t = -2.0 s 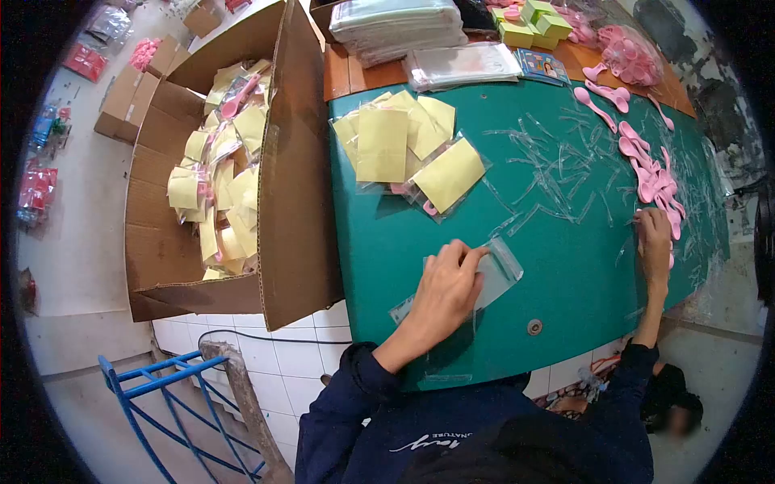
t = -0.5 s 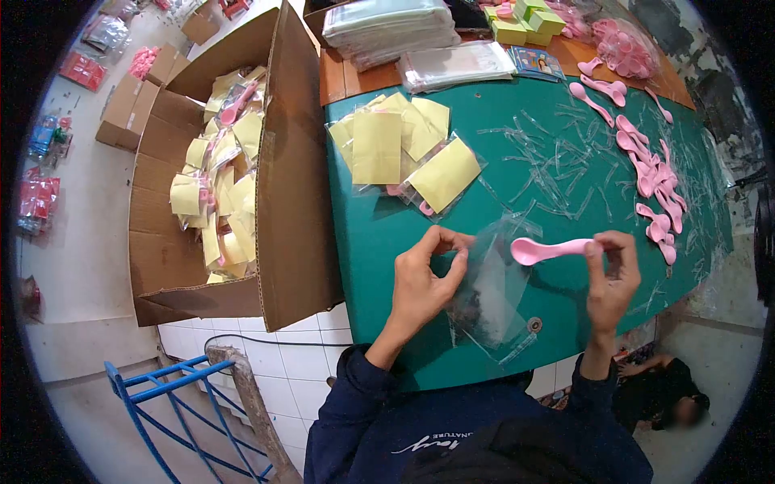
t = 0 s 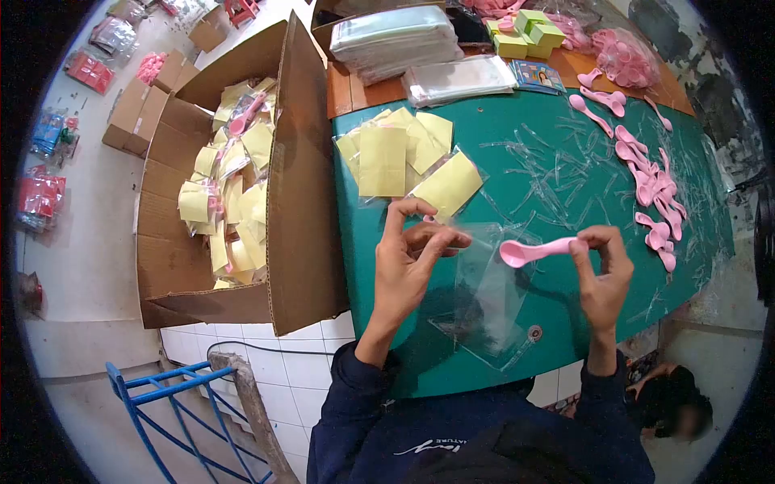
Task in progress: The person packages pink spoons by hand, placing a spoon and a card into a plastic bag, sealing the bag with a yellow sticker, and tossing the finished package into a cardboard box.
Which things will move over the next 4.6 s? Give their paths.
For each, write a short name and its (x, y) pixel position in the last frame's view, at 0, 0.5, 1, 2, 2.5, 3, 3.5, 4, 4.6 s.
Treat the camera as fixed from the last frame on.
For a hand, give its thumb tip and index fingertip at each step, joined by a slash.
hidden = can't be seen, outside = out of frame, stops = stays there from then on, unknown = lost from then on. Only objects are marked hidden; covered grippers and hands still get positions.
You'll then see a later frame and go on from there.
pink plastic spoon: (541, 250) (537, 213) (542, 208) (506, 226) (440, 254) (441, 260) (443, 289) (473, 332) (487, 307)
clear plastic bag: (466, 276) (478, 286) (481, 287) (464, 279) (443, 252) (443, 255) (448, 283) (478, 318) (463, 289)
printed card with yellow back: (536, 75) (536, 75) (536, 75) (536, 75) (536, 75) (538, 72) (511, 236) (486, 303) (453, 270)
left hand: (447, 230)/(433, 216) (481, 244)/(467, 204) (482, 244)/(474, 202) (479, 241)/(485, 228) (427, 205)/(460, 203) (434, 214)/(464, 211) (450, 248)/(464, 245) (442, 326)/(443, 265) (433, 334)/(405, 286)
right hand: (575, 243)/(581, 237) (587, 195)/(597, 178) (589, 187)/(597, 171) (530, 204)/(545, 176) (525, 81)/(504, 89) (555, 63)/(559, 59) (543, 217)/(536, 199) (504, 296)/(504, 282) (491, 315)/(492, 289)

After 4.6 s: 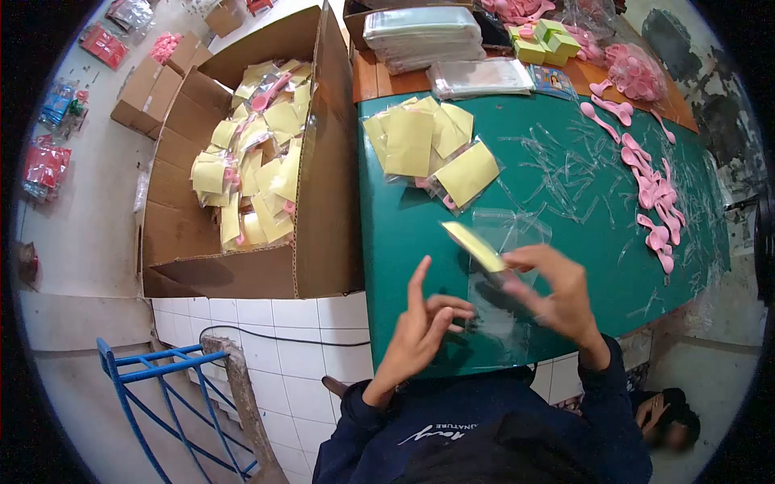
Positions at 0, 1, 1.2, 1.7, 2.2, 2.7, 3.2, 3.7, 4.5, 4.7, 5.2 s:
pink plastic spoon: (507, 280) (487, 295) (490, 292) (481, 298) (481, 313) (483, 327) (482, 329) (490, 295) (476, 183) stops
clear plastic bag: (486, 261) (465, 275) (466, 274) (461, 280) (461, 296) (459, 298) (457, 300) (463, 254) (464, 148) stops
printed card with yellow back: (473, 247) (461, 264) (463, 263) (458, 263) (456, 280) (457, 292) (454, 295) (461, 249) (464, 144) stops
pink plastic spoon: hidden hidden hidden hidden hidden hidden hidden hidden hidden (644, 243) (543, 294)
clear plastic bag: (472, 346) (472, 346) (472, 346) (472, 346) (472, 346) (472, 346) (472, 346) (472, 346) (468, 336) (468, 340) (513, 322)
left hand: (451, 307)/(426, 261) (459, 321)/(449, 284) (469, 323)/(456, 284) (460, 321)/(465, 304) (452, 346)/(461, 343) (453, 345)/(449, 340) (450, 338)/(445, 330) (453, 302)/(452, 266) (496, 340)/(512, 321) (498, 345)/(506, 329) (515, 329)/(508, 324)
right hand: (510, 287)/(513, 262) (472, 348)/(475, 334) (489, 348)/(490, 334) (635, 134)/(635, 130) (487, 328)/(491, 318) (493, 328)/(495, 324) (487, 316)/(495, 310) (520, 311)/(520, 292) (636, 235)/(641, 222) (647, 229)/(649, 215) (573, 256)/(549, 256)

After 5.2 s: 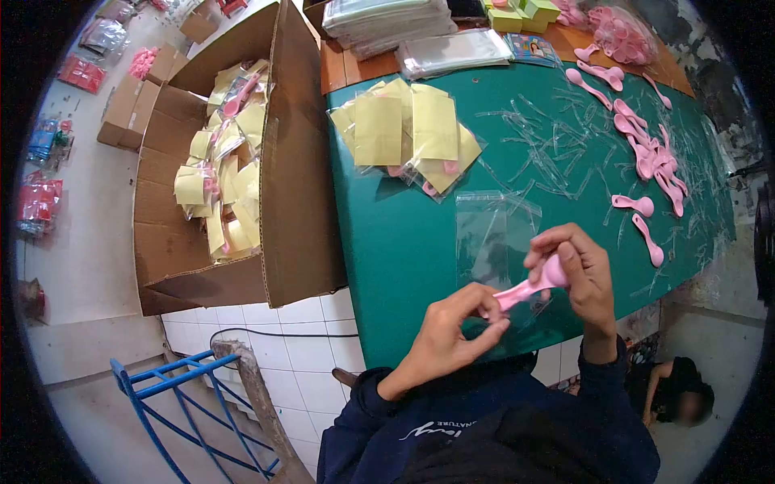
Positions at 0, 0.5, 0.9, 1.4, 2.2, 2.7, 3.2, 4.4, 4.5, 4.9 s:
pink plastic spoon: (530, 286) (493, 274) (524, 219) (521, 248) (520, 323) (478, 307) (348, 301) (426, 310) stops
clear plastic bag: (499, 317) (480, 306) (479, 318) (476, 301) (495, 345) (476, 311) (342, 299) (429, 308) stops
printed card with yellow back: (533, 50) (533, 50) (533, 50) (533, 50) (533, 50) (533, 50) (531, 51) (519, 217) (508, 226) (486, 251)
left hand: (502, 324)/(493, 319) (470, 314)/(460, 312) (471, 306)/(465, 294) (462, 304)/(450, 283) (483, 342)/(498, 312) (456, 311)/(481, 302) (295, 309)/(321, 278) (445, 276)/(452, 261) (439, 270)/(454, 258) (436, 271)/(454, 262)
right hand: (561, 243)/(534, 243) (597, 153)/(597, 123) (520, 236)/(501, 226) (537, 242)/(538, 233) (559, 320)/(556, 323) (528, 161)/(506, 125) (541, 41)/(550, 40) (545, 207)/(543, 194) (534, 210)/(532, 197) (513, 236)/(509, 223)

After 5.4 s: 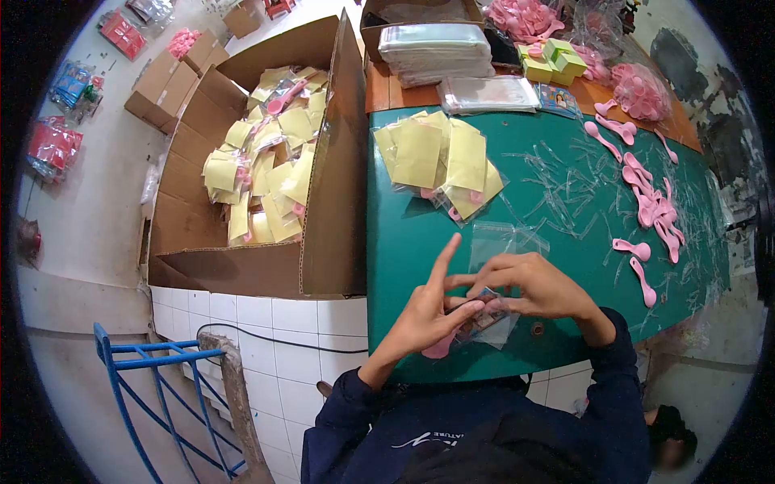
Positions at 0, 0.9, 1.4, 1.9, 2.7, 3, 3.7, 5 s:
pink plastic spoon: (451, 335) (469, 282) (463, 281) (455, 287) (451, 303) (449, 301) (463, 300) (459, 299)
clear plastic bag: (466, 324) (474, 269) (443, 263) (440, 271) (437, 284) (435, 282) (448, 288) (432, 277)
printed card with yellow back: (482, 315) (457, 263) (435, 250) (435, 254) (433, 266) (431, 264) (442, 267) (429, 271)
left hand: (480, 303)/(457, 241) (432, 274)/(433, 256) (444, 308)/(422, 275) (434, 336)/(414, 303) (430, 327)/(405, 292) (427, 327)/(421, 302) (438, 325)/(437, 312) (431, 318)/(420, 312)
right hand: (488, 312)/(499, 293) (511, 280)/(492, 259) (468, 301)/(463, 271) (453, 342)/(452, 327) (547, 312)/(545, 296) (584, 190)/(583, 167) (482, 311)/(477, 300) (461, 282)/(467, 276)

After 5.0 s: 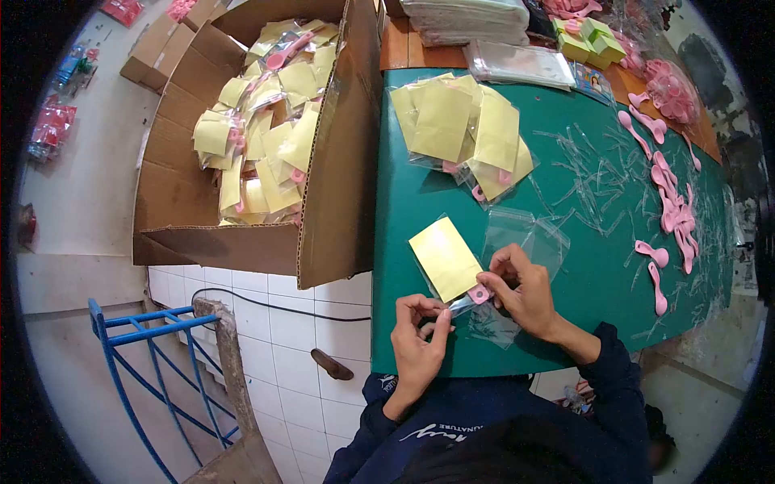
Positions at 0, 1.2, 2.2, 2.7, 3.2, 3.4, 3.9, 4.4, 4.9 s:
pink plastic spoon: (478, 293) (441, 200) stops
clear plastic bag: (449, 265) (408, 186) stops
printed card with yellow back: (447, 259) (403, 180) stops
pink plastic spoon: (658, 287) (658, 279) (621, 228) (569, 243) (561, 251) (567, 254) (550, 305) (476, 304) (472, 284)
clear plastic bag: hidden (506, 272) (517, 277) (509, 286) (512, 274) (509, 280) (521, 306) (472, 290) (473, 269)
left hand: (446, 312)/(434, 305) (502, 259)/(495, 227) (505, 278)/(497, 232) (512, 284)/(503, 229) (505, 258)/(507, 226) (504, 259)/(515, 251) (501, 290)/(508, 289) (453, 259)/(440, 229) (474, 236)/(490, 234)
right hand: (482, 275)/(489, 269) (656, 289)/(664, 281) (619, 211)/(625, 183) (569, 222)/(577, 204) (556, 237)/(566, 216) (556, 244)/(559, 217) (632, 179)/(609, 172) (593, 77)/(609, 84) (617, 80)/(614, 66)

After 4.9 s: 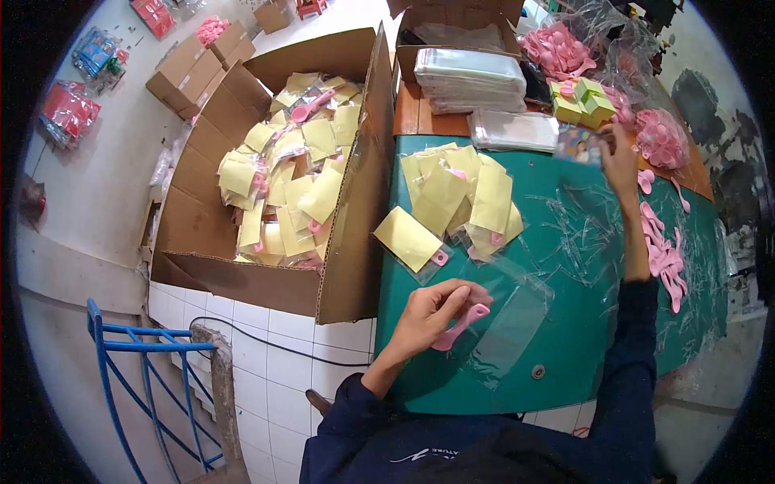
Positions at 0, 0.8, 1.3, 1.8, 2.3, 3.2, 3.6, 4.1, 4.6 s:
pink plastic spoon: (460, 327) (481, 358) (482, 339) (494, 318) (453, 355) (468, 352) (467, 357) (588, 247) (598, 235)
clear plastic bag: (464, 317) (491, 348) (495, 331) (475, 304) (449, 333) (456, 329) (455, 333) (578, 268) (600, 247)
printed card with yellow back: (581, 145) (510, 338) (493, 329) (474, 286) (454, 319) (454, 319) (454, 324) (569, 278) (597, 260)
left hand: (465, 289)/(480, 288) (501, 328)/(499, 287) (463, 343)/(459, 287) (457, 331)/(442, 295) (422, 373)/(419, 341) (437, 377)/(429, 342) (441, 377)/(422, 336) (445, 368)/(443, 338) (471, 367)/(476, 345)
right hand: (602, 141)/(600, 127) (507, 336)/(504, 316) (520, 333)/(519, 324) (496, 350)/(494, 314) (459, 384)/(457, 366) (450, 395)/(453, 387) (456, 406)/(456, 396) (642, 210)/(645, 216) (588, 270)/(613, 238)

